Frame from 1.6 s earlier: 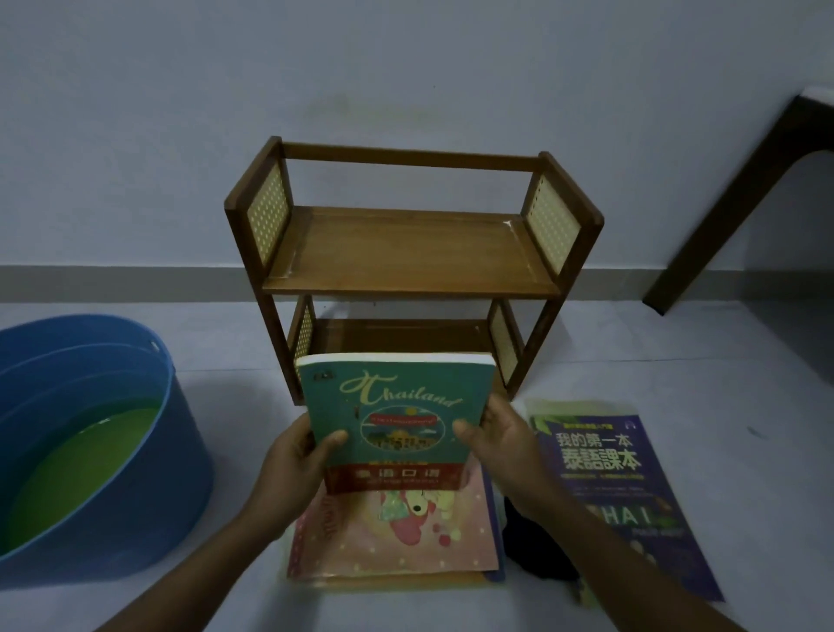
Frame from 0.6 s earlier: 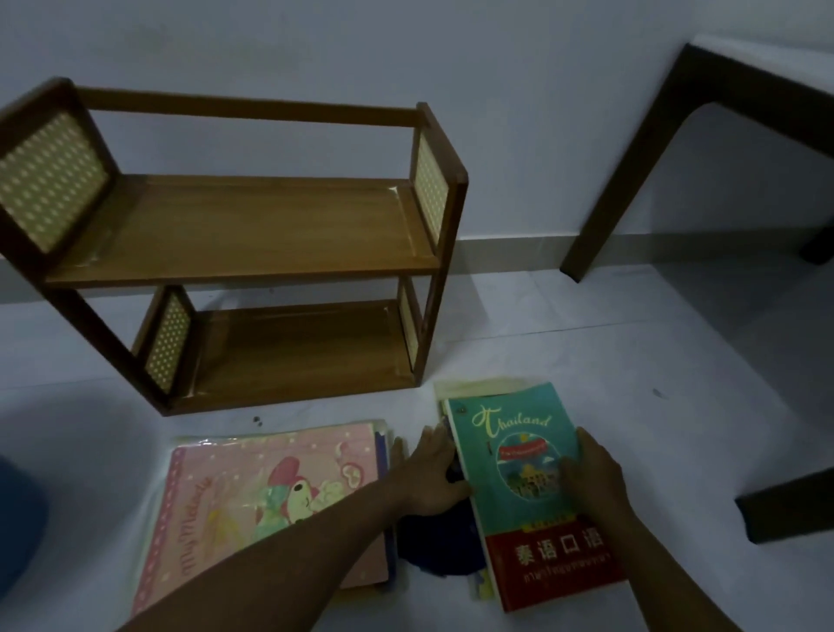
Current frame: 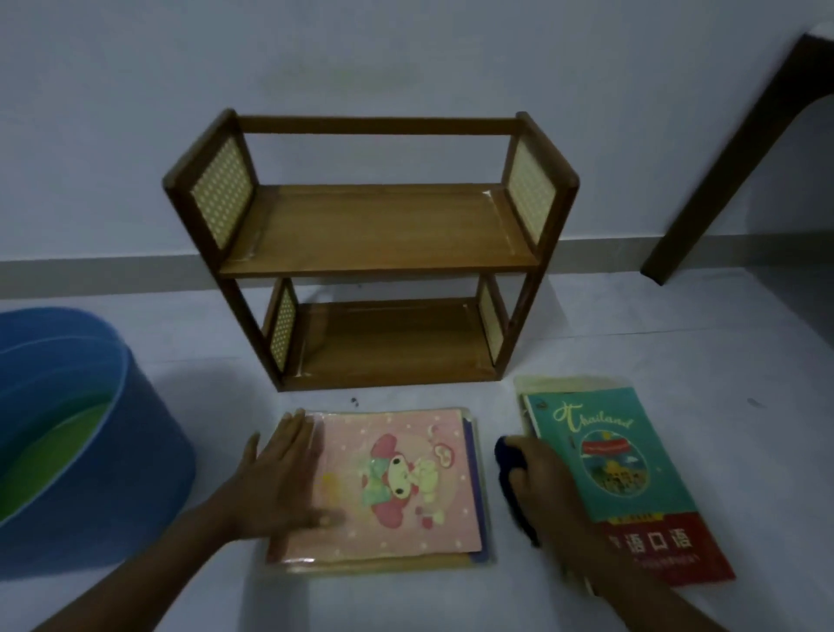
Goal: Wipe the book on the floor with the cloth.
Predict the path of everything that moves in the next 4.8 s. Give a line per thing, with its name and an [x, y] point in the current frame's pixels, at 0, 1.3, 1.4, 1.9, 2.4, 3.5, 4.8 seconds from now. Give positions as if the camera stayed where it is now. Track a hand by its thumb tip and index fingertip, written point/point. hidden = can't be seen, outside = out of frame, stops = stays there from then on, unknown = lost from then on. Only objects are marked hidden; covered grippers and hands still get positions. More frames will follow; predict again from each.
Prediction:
pink My Melody notebook: [380, 485] [360, 490] [374, 486] [373, 480] [377, 485] [381, 486] [369, 514]
dark blue cloth: [513, 485] [389, 431] [337, 505] [384, 506] [474, 474] [350, 545] [521, 496]
left hand: [342, 512]/[313, 410] [308, 566]/[292, 439] [306, 565]/[291, 440] [308, 566]/[297, 448] [339, 559]/[357, 477] [331, 591]/[323, 468] [313, 509]/[327, 459]
right hand: [518, 471]/[508, 449] [366, 470]/[350, 427] [314, 560]/[280, 520] [367, 560]/[338, 519] [471, 476]/[469, 439] [327, 607]/[293, 574] [413, 602]/[387, 549]

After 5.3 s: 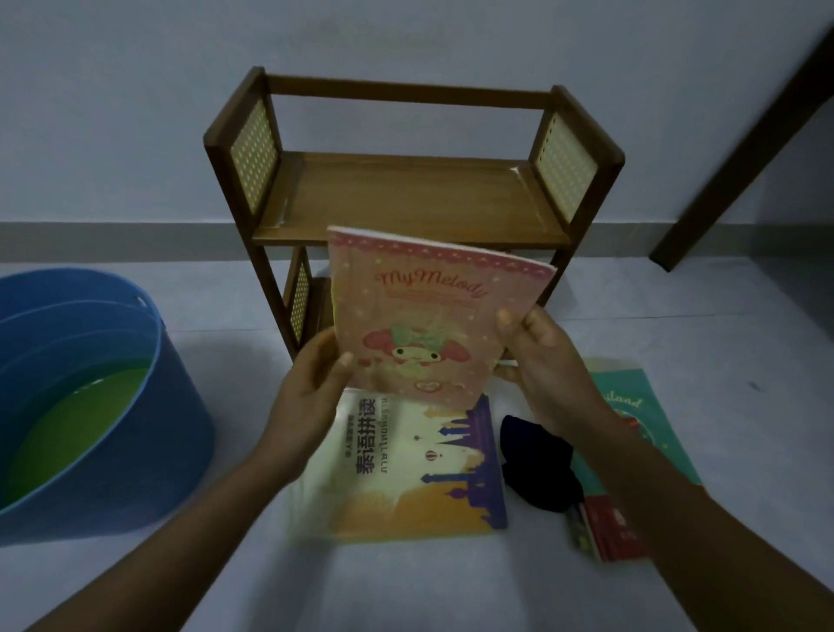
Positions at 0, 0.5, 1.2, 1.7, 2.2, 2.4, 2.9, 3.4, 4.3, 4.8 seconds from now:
pink My Melody notebook: [427, 323] [476, 352] [618, 450] [626, 449] stops
dark blue cloth: [540, 464] [540, 464] [540, 464] [538, 459] [478, 421] [368, 510] [333, 497] [348, 511] [523, 451] [524, 475]
yellow book in plastic sleeve: [401, 463] [401, 463] [401, 463] [401, 463] [404, 461] [403, 459] [400, 459] [399, 459] [407, 436] [417, 434]
left hand: [357, 351]/[359, 322] [431, 414]/[429, 378] [583, 476]/[563, 413] [420, 447]/[387, 369] [346, 511]/[315, 410] [344, 514]/[317, 413] [338, 528]/[315, 414] [338, 533]/[315, 411] [378, 481]/[390, 464] [366, 401]/[375, 415]
right hand: [499, 311]/[481, 301] [537, 345]/[549, 312] [662, 424]/[668, 414] [540, 457]/[551, 395] [480, 437]/[482, 390] [360, 544]/[353, 491] [317, 531]/[302, 493] [347, 555]/[322, 518] [531, 424]/[527, 414] [505, 408]/[507, 395]

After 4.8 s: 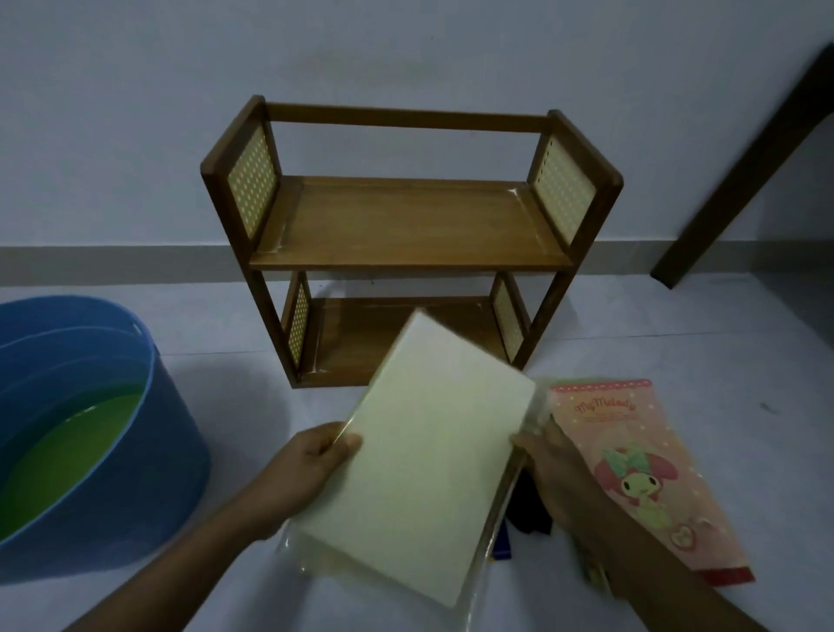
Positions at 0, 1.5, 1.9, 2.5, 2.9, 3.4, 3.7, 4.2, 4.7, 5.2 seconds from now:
dark blue cloth: [529, 506] [433, 404] [450, 435] [477, 486] [516, 477] [537, 513] [537, 513] [537, 513] [537, 513] [527, 491]
yellow book in plastic sleeve: [417, 463] [394, 502] [396, 501] [398, 499] [404, 498] [441, 420] [417, 399] [500, 391] [657, 484] [650, 479]
left hand: [364, 431]/[374, 444] [329, 472]/[337, 435] unknown
right hand: [509, 434]/[510, 420] [436, 423]/[433, 391] unknown

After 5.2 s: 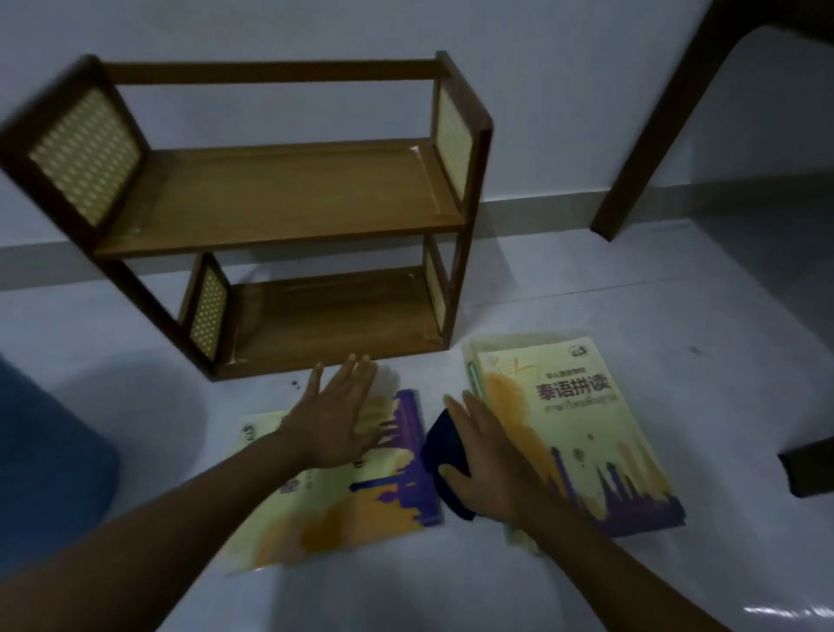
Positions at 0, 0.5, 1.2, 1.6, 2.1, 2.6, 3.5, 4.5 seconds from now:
dark blue cloth: [447, 463] [377, 447] [268, 480] [361, 396] [430, 425] [450, 436] [430, 425] [229, 533]
yellow Thai phonics book: [332, 485] [319, 479] [325, 451] [320, 461] [328, 454] [321, 424] [315, 472] [313, 468]
left hand: [384, 426]/[370, 357] [231, 558]/[215, 449] [248, 545]/[218, 437] [245, 537]/[222, 431] [268, 526]/[249, 426] [307, 476]/[319, 456] [254, 504]/[241, 517] [254, 521]/[249, 421]
right hand: [443, 460]/[450, 395] [351, 461]/[381, 408] [260, 503]/[245, 443] [356, 419]/[353, 372] [425, 427]/[435, 389] [442, 402]/[440, 403] [358, 435]/[346, 413] [300, 541]/[272, 519]

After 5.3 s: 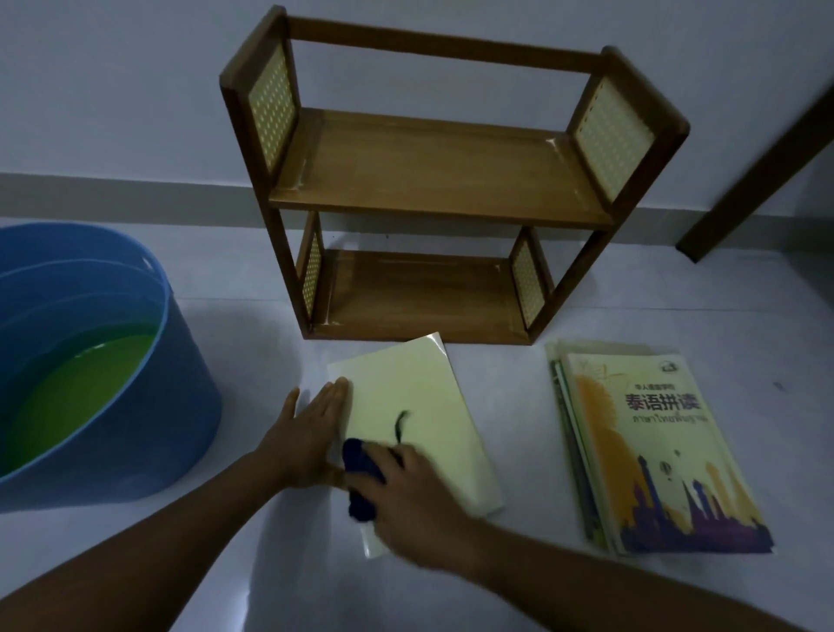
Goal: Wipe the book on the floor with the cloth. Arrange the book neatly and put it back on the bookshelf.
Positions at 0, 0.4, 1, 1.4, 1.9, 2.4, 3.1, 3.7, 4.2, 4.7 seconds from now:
pink My Melody notebook: hidden hidden hidden hidden hidden hidden hidden hidden [731, 307] [571, 243]
dark blue cloth: [365, 476] [524, 430] [657, 475] [657, 475] [657, 475] [657, 475] [586, 449] [545, 439] stops
yellow book in plastic sleeve: [662, 450] [662, 450] [662, 450] [662, 450] [662, 450] [662, 450] [662, 450] [663, 454] [732, 433] [581, 347]
yellow Thai phonics book: [412, 437] [414, 445] [414, 448] [423, 414] [408, 391] [402, 427] [418, 437] stops
left hand: [368, 481]/[342, 373] [356, 479]/[339, 376] [348, 459]/[342, 415] [371, 436]/[378, 400] [365, 402]/[353, 376] [359, 412]/[338, 394] [547, 417]/[525, 421] [607, 431]/[592, 425] [685, 400]/[682, 363] [489, 344]/[490, 294]
right hand: [379, 502]/[354, 471] [514, 446]/[514, 420] [455, 423]/[462, 423] [490, 369]/[474, 381] [478, 394]/[470, 391] [458, 402]/[444, 395] [624, 383]/[633, 362] [680, 411]/[696, 431] [769, 400]/[738, 403] [592, 361]/[602, 328]

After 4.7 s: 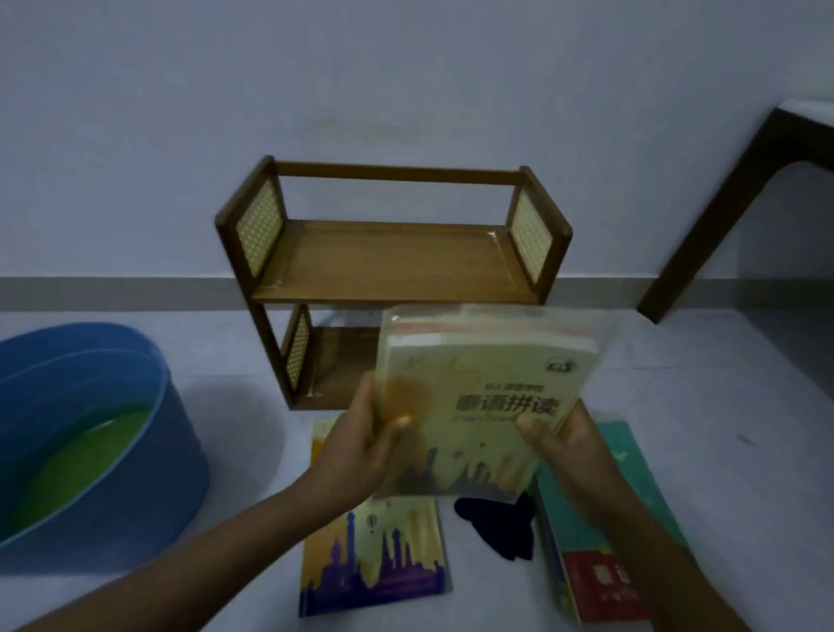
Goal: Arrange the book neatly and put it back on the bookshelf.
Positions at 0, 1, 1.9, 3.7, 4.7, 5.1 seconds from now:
yellow book in plastic sleeve: [480, 410] [357, 489] [344, 435] [355, 476] [396, 214] [392, 219]
yellow Thai phonics book: [374, 534] hidden [359, 351] [364, 432] hidden hidden
left hand: [413, 410]/[409, 370] [339, 463]/[315, 456] [315, 445]/[312, 403] [293, 503]/[285, 485] [332, 237]/[324, 237] [337, 239]/[322, 232]
right hand: [517, 422]/[525, 392] [411, 471]/[418, 454] [401, 459]/[409, 420] [433, 498]/[441, 470] [495, 241]/[503, 227] [479, 243]/[479, 232]

